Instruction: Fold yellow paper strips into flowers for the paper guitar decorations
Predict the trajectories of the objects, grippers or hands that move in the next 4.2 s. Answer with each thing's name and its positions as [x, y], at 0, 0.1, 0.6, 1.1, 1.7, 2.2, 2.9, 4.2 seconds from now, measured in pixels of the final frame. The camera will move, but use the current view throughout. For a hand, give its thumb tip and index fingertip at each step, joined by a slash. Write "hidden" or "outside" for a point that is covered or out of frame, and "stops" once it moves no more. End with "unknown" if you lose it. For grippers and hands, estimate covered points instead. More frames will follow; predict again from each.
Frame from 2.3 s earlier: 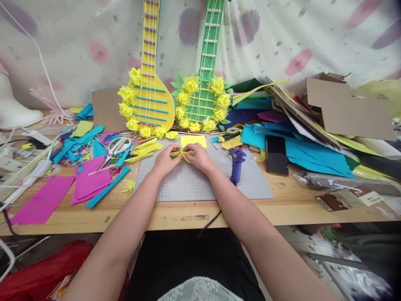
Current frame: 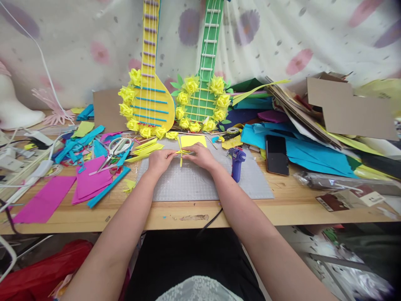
left hand: [176, 154]/[177, 153] [176, 154]/[178, 152] [177, 154]/[177, 155] [175, 155]/[175, 159] [169, 151]/[172, 153] [169, 151]/[172, 152] [166, 151]/[166, 138] [179, 158]/[181, 156]
right hand: [183, 156]/[181, 149] [183, 154]/[181, 150] [186, 151]/[182, 149] [189, 151]/[185, 150] [191, 150]/[186, 150] [194, 145]/[190, 144] [203, 146]/[202, 140] [185, 151]/[182, 151]

